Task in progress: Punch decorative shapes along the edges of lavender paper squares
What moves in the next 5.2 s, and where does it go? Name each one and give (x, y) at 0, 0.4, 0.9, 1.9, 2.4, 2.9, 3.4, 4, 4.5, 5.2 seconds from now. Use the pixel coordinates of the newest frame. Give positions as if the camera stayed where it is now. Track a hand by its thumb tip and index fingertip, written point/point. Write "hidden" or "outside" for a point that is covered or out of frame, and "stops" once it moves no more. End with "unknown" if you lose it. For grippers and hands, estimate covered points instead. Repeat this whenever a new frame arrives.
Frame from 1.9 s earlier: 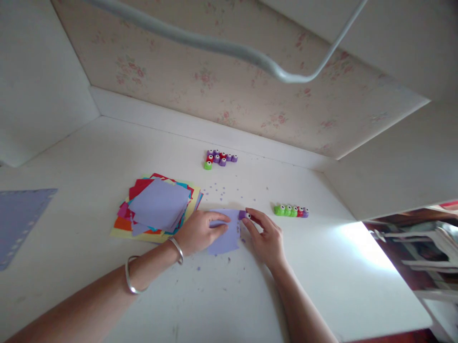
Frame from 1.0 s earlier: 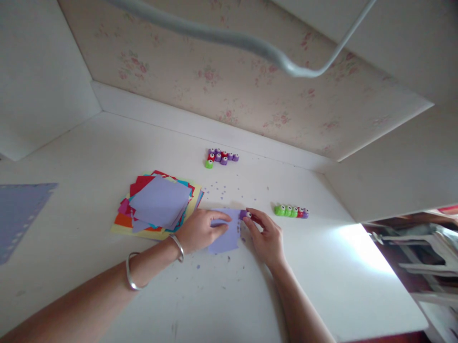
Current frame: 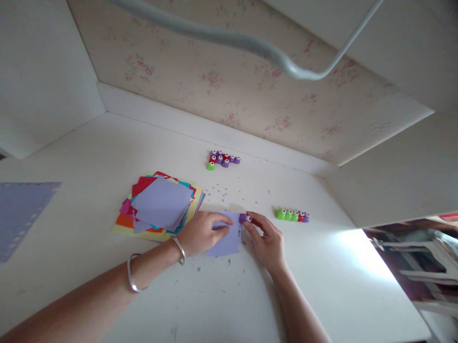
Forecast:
purple craft punch: (245, 218) (241, 221) (240, 220) (239, 222) (239, 221) (238, 223) (239, 223) (238, 223) (239, 224) (262, 233)
left hand: (229, 230)/(234, 226) (230, 233)/(235, 219) (237, 255)/(238, 244) (234, 253)/(237, 239) stops
right hand: (247, 223)/(247, 214) (244, 223)/(242, 218) (246, 219)/(241, 217) (246, 220)/(241, 219) (245, 220)/(241, 218) (241, 220)/(239, 216) (237, 221)/(240, 221) (237, 221)/(241, 221) (242, 220)/(242, 219) (266, 235)/(263, 227)

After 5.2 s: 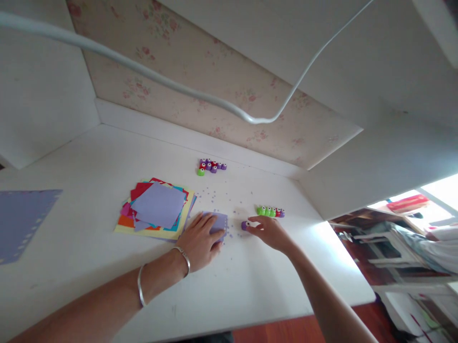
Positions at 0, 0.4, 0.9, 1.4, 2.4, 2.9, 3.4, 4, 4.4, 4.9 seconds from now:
purple craft punch: (245, 226) (261, 225) (288, 223) (287, 219) (286, 213) stops
purple craft punch: (214, 169) (214, 169) (214, 169) (214, 169) (214, 172) (233, 203) (236, 214) (236, 216) (237, 216) (234, 219)
left hand: (222, 243)/(226, 233) (222, 242)/(227, 234) (221, 241)/(227, 232) (222, 242)/(227, 233) (221, 242)/(225, 231) (218, 232)/(219, 223) (214, 231)/(219, 223) (213, 226)/(219, 224) (218, 229)/(218, 216) (215, 230)/(218, 215)
right hand: (248, 227)/(246, 222) (264, 229)/(262, 226) (289, 224)/(289, 224) unknown

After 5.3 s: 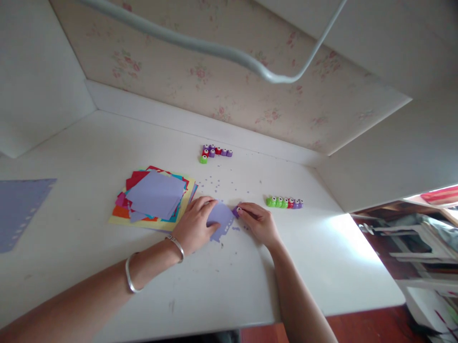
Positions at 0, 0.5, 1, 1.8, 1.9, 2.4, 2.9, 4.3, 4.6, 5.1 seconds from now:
purple craft punch: (237, 212) (237, 212) (235, 212) (232, 213) (232, 214) (232, 214) (230, 214) (234, 211) (243, 214) (257, 221)
right hand: (240, 211)/(236, 208) (239, 212)/(235, 210) (238, 213)/(234, 211) (237, 211)/(232, 209) (236, 210)/(232, 209) (237, 211)/(233, 209) (237, 211)/(233, 209) (239, 211)/(234, 207) (247, 212)/(242, 210) (257, 223)/(255, 217)

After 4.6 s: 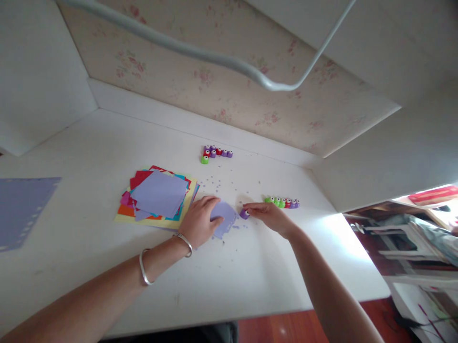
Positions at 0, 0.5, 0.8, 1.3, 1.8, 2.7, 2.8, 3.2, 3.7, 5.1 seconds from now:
small lavender paper square: (222, 217) (223, 217) (227, 214) (227, 214) (225, 214) (217, 219) (216, 218) (212, 216) (214, 217) (212, 205)
purple craft punch: (245, 213) (256, 220) (281, 219) (292, 217) (275, 209) (272, 208) stops
green craft punch: (205, 160) (205, 160) (205, 160) (205, 160) (205, 160) (205, 160) (205, 160) (204, 160) (239, 203) (235, 213)
left hand: (220, 217)/(222, 201) (221, 214)/(223, 204) (225, 221)/(228, 211) (226, 226)/(229, 221) (223, 228)/(226, 227) (211, 231)/(221, 228) (211, 230)/(219, 226) (208, 228)/(215, 222) (215, 230)/(218, 219) (212, 221)/(216, 220)
right hand: (248, 212)/(243, 209) (257, 222)/(255, 216) (282, 219)/(280, 215) (293, 213)/(292, 213) (270, 205)/(276, 201) (247, 186)/(244, 186) (234, 179)/(232, 177) (205, 164)/(203, 158) (235, 206)/(237, 200) (238, 218)/(237, 209)

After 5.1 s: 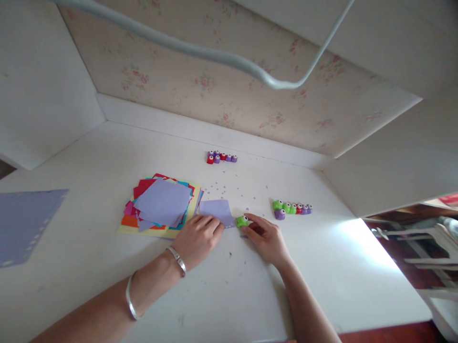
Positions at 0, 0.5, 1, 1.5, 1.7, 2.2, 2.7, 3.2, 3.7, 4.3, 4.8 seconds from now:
left hand: (217, 231)/(221, 230) (222, 232)/(224, 231) (220, 231)/(223, 232) (219, 228)/(227, 226) (220, 230)/(226, 228) (217, 225)/(227, 222) (218, 226)/(226, 222) (227, 234)/(230, 225) (233, 248)/(235, 235) stops

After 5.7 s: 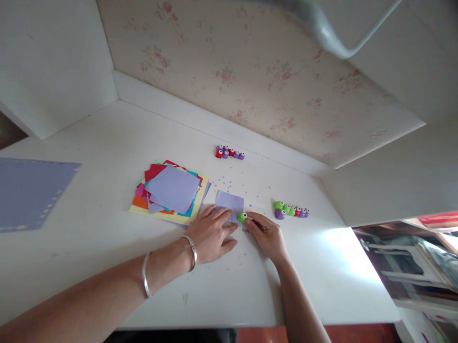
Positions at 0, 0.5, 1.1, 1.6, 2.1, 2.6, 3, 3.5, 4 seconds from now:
green craft punch: (243, 217) (242, 218) (242, 218) (242, 218) (242, 219) (242, 218) (259, 222) (288, 224) (290, 217)
right hand: (249, 221)/(246, 215) (247, 212)/(244, 213) (243, 215)/(244, 219) (242, 215)/(248, 220) (243, 215)/(246, 220) (245, 223)/(243, 218) (262, 226)/(259, 229) (290, 227)/(288, 224) (290, 218)/(288, 217)

